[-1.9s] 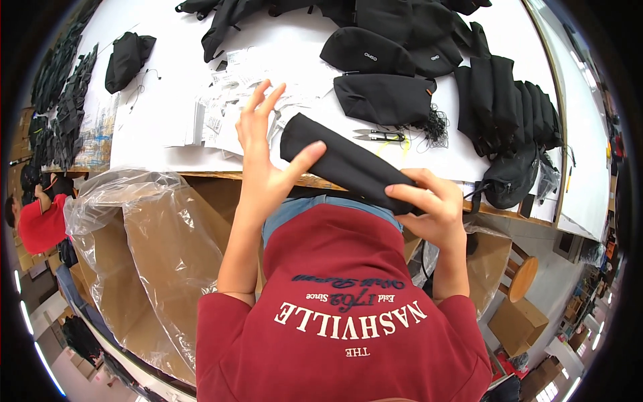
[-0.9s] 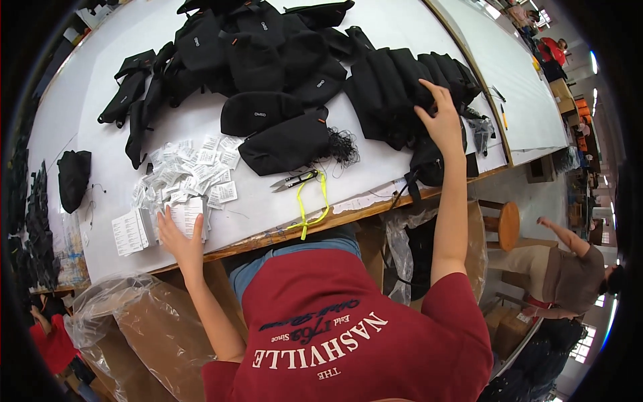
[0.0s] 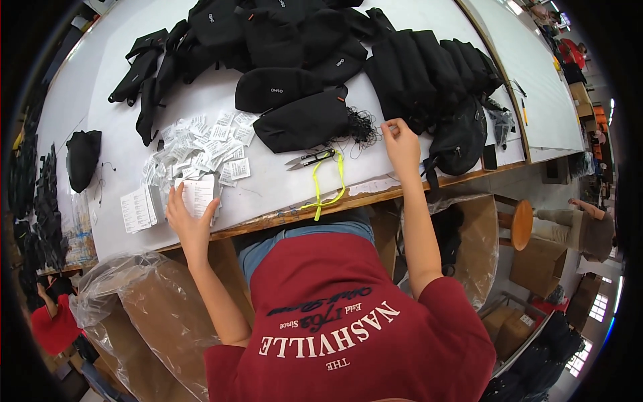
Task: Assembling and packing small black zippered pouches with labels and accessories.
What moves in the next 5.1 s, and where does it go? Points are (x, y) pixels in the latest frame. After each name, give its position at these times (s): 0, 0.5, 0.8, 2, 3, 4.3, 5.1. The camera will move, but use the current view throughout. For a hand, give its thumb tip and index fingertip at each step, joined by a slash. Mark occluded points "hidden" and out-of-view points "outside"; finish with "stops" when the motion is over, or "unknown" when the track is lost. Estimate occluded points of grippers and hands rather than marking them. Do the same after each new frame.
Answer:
black and white hang tag: (198, 195) (194, 196) (187, 194) hidden (160, 204) (217, 198) (270, 195)
thin black tag string: (380, 131) (371, 132) (367, 130) hidden hidden hidden (317, 171)
left hand: (214, 200)/(180, 185) (211, 200)/(172, 182) (206, 197)/(171, 180) (150, 251)/(121, 218) (165, 209)/(130, 179) (217, 203)/(196, 183) (279, 205)/(261, 175)
right hand: (383, 125)/(387, 127) (375, 132)/(381, 132) (370, 133)/(374, 131) (359, 176)/(353, 166) (347, 167)/(355, 163) (393, 46)/(397, 32) (321, 181)/(322, 139)

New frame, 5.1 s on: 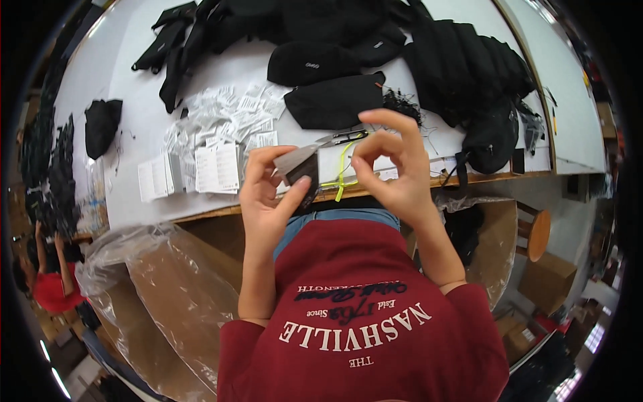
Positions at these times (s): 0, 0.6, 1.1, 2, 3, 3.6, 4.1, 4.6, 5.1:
black zippered pouch: (334, 102) (334, 102) (334, 102) (318, 98) (295, 170) stops
black and white hang tag: (298, 171) (321, 195) (320, 221) (371, 162) hidden hidden (304, 227) (312, 232) (310, 233)
thin black tag string: (352, 149) (332, 175) (321, 196) hidden hidden hidden (314, 206) (318, 213) (315, 208)
left hand: (307, 182)/(290, 149) (316, 205)/(316, 188) (317, 195)/(316, 196) (371, 103)/(377, 73) (303, 218)/(300, 212) (295, 216)/(291, 211) (297, 217)/(295, 213) (312, 219)/(310, 216) (307, 215)/(305, 215)
right hand: (355, 160)/(361, 115) (336, 179)/(338, 162) (328, 201)/(333, 197) (397, 148)/(393, 155) (320, 214)/(319, 208) (315, 215)/(313, 210) (339, 196)/(329, 191) (324, 213)/(322, 197) (321, 209)/(323, 196)

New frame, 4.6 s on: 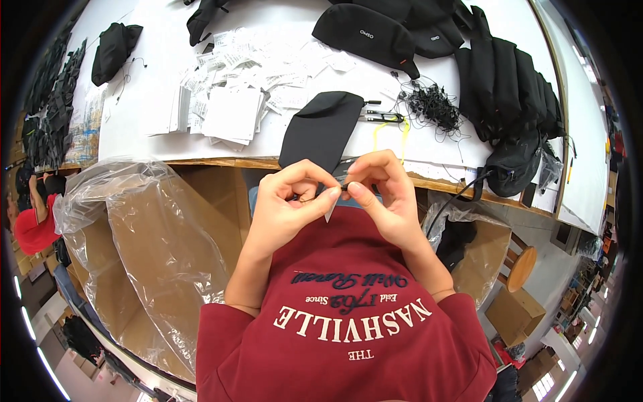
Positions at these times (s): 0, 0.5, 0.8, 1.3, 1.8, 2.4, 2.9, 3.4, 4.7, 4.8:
black zippered pouch: (320, 132) (320, 131) (318, 131) (327, 113) (343, 129) (317, 144) (335, 167) (339, 200) (323, 204) (321, 199)
black and white hang tag: (331, 206) (328, 206) (327, 206) (346, 204) (357, 203) (348, 203) hidden hidden (383, 194) (371, 206)
left hand: (333, 192)/(332, 188) (328, 186)/(326, 185) (327, 186)/(326, 186) (323, 221)/(329, 176) (330, 154)/(335, 122) (319, 165)/(304, 132) (305, 173)/(330, 160) (316, 203)/(331, 194) (302, 224)/(305, 210) (293, 215)/(294, 207)
right hand: (350, 189)/(352, 171) (346, 184)/(352, 170) (346, 181)/(352, 168) (360, 169)/(363, 154) (359, 154)/(363, 153) (330, 165)/(320, 148) (360, 176)/(347, 134) (349, 199)/(333, 171) (378, 217)/(366, 184) (368, 227)/(362, 193)

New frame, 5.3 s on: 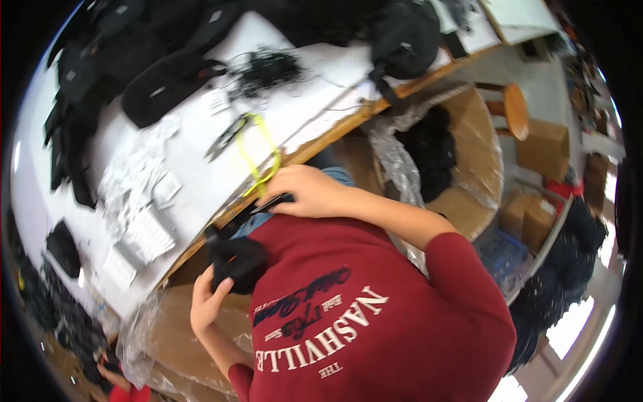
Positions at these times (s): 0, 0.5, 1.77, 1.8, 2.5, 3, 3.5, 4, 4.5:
black zippered pouch: (238, 261) (257, 264) (229, 229) (226, 230) (255, 209) (200, 183) (178, 191) (206, 218) (220, 201)
black and white hang tag: (273, 203) (289, 128) (214, 215) (217, 221) hidden hidden hidden hidden hidden
small white desiccant packet: hidden hidden (152, 205) (152, 205) (149, 186) hidden hidden hidden hidden
left hand: (230, 281)/(228, 263) (249, 281)/(252, 267) (235, 255)/(226, 250) (236, 251)/(227, 246) (177, 180)/(165, 174) (166, 209)/(133, 206) (163, 201)/(166, 173) (203, 206)/(204, 170) (208, 187)/(217, 164)
right hand: (274, 212)/(264, 199) (295, 149)/(289, 136) (226, 204)/(253, 188) (235, 213)/(257, 195) (289, 213)/(293, 195) (236, 189)/(241, 174) (228, 176)/(236, 179) (178, 186)/(164, 180) (205, 168)/(199, 166)

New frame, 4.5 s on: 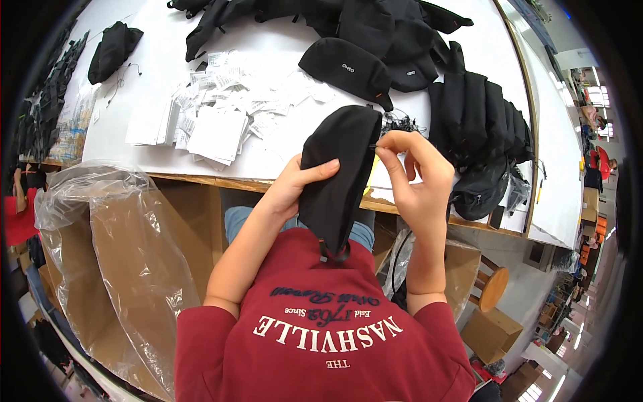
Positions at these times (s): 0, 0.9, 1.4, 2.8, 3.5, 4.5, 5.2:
black zippered pouch: (339, 178) (292, 167) (308, 173) (297, 137) (290, 153) (299, 147) (326, 172)
left hand: (333, 160)/(341, 154) (293, 149)/(298, 160) (303, 153)/(312, 169) (267, 131)/(287, 124) (265, 140)/(290, 131) (276, 135)/(300, 135) (280, 185)/(278, 148)
right hand: (377, 154)/(380, 150) (335, 171)/(335, 163) (332, 147)/(340, 147) (338, 184)/(346, 151) (356, 201)/(346, 165) (323, 227)/(318, 185) (372, 184)/(378, 147)

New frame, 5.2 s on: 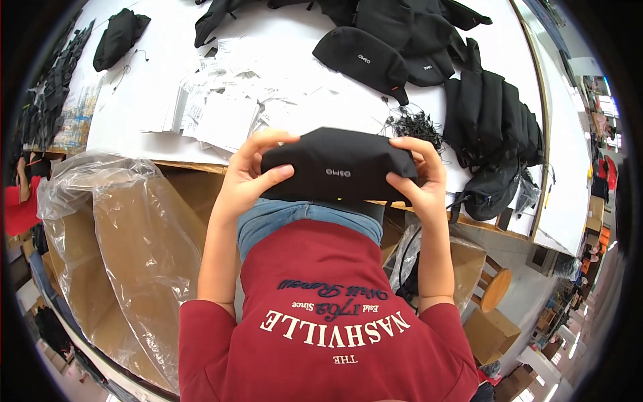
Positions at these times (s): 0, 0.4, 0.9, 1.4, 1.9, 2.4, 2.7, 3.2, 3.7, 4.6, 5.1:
black zippered pouch: (339, 166) (343, 174) (466, 111) (517, 125) (523, 124) stops
black and white hang tag: (226, 122) (226, 122) (226, 122) (226, 122) (226, 118) (206, 112) (222, 111) (243, 136) (317, 171) (316, 172) (324, 179)
thin black tag string: hidden hidden hidden hidden hidden (433, 175) (472, 163) (495, 110) (360, 159) (345, 170) (339, 168)
left hand: (290, 176)/(290, 139) (296, 173)/(304, 151) (271, 148)/(284, 139) (235, 121)/(230, 102) (243, 127)/(209, 94) (224, 119)/(188, 91) (229, 126)/(194, 92) (244, 150)/(221, 120) (321, 172)/(317, 154) (324, 174)/(320, 157) (327, 179)/(328, 169)
right hand: (385, 180)/(393, 142) (390, 199)/(390, 170) (478, 170)/(498, 156) (503, 152)/(516, 136) (432, 162)/(440, 152) (431, 184)/(440, 181) (469, 164)/(472, 162) (488, 106)/(485, 100) (375, 154)/(372, 141) (349, 169)/(342, 154) (341, 170)/(338, 156)

